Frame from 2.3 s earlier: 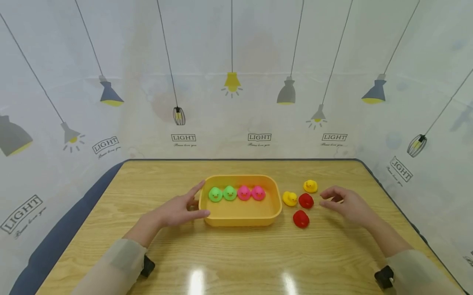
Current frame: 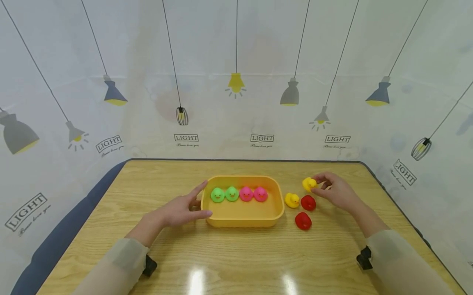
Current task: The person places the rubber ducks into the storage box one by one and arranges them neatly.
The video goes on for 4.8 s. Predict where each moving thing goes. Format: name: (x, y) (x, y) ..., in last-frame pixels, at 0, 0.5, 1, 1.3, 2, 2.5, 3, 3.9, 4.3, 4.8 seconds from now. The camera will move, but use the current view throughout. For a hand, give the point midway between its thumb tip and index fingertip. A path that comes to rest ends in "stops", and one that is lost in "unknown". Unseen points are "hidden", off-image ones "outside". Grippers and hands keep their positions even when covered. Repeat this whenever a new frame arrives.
yellow rubber duck: (309, 184) (289, 190) (266, 194) (252, 197) (227, 203) (221, 206) (220, 209) stops
right hand: (308, 183) (289, 189) (268, 194) (254, 196) (229, 199) (223, 202) (222, 206) (220, 205) (221, 205) (230, 202)

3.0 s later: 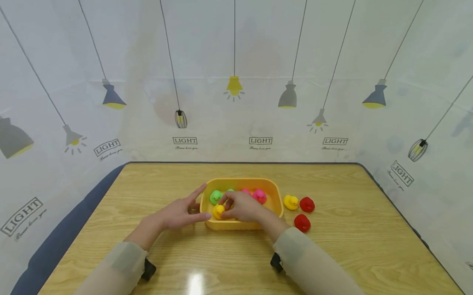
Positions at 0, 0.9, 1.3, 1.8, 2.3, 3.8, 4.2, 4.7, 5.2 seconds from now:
right hand: (221, 208) (219, 208) (220, 207) (229, 204) (252, 202) (307, 199) stops

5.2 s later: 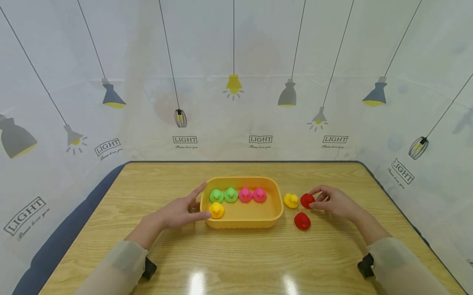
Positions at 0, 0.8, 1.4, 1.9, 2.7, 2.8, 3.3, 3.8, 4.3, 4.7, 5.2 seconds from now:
red rubber duck: (307, 201) (308, 199) (296, 191) (273, 193) (246, 200) (243, 201) (235, 203) (235, 207) (236, 211) stops
right hand: (306, 198) (306, 198) (295, 191) (275, 194) (248, 199) (246, 200) (237, 201) (236, 205) stops

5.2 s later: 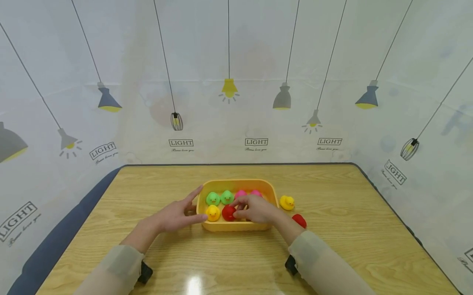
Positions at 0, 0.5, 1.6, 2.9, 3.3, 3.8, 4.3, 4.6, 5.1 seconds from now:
red rubber duck: (299, 221) (299, 221) (299, 221) (299, 221) (299, 221) (296, 222) (296, 222) (296, 221) (290, 208)
right hand: (233, 209) (232, 209) (236, 196) (299, 205) (303, 213) (297, 216) (297, 218) (296, 218) (292, 207)

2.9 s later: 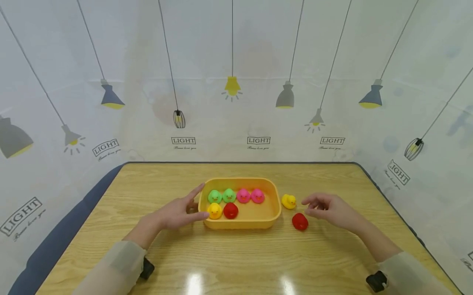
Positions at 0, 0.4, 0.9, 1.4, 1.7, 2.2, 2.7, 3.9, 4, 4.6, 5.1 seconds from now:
red rubber duck: (300, 221) (300, 221) (299, 221) (299, 220) (299, 220) (294, 207) (272, 196) (247, 200) (246, 201) (246, 208) (246, 210)
right hand: (302, 204) (305, 212) (299, 215) (299, 217) (298, 217) (294, 206) (274, 196) (248, 199) (248, 200) (248, 206) (248, 208)

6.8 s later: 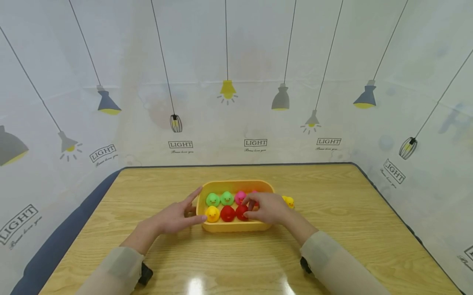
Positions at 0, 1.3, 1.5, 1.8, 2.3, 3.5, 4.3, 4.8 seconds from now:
yellow rubber duck: (288, 202) (288, 202) (288, 202) (288, 202) (288, 202) (287, 201) (289, 196) (278, 194)
right hand: (244, 208) (296, 200) (301, 201) (301, 201) (292, 196) (287, 199) (290, 194) (280, 193)

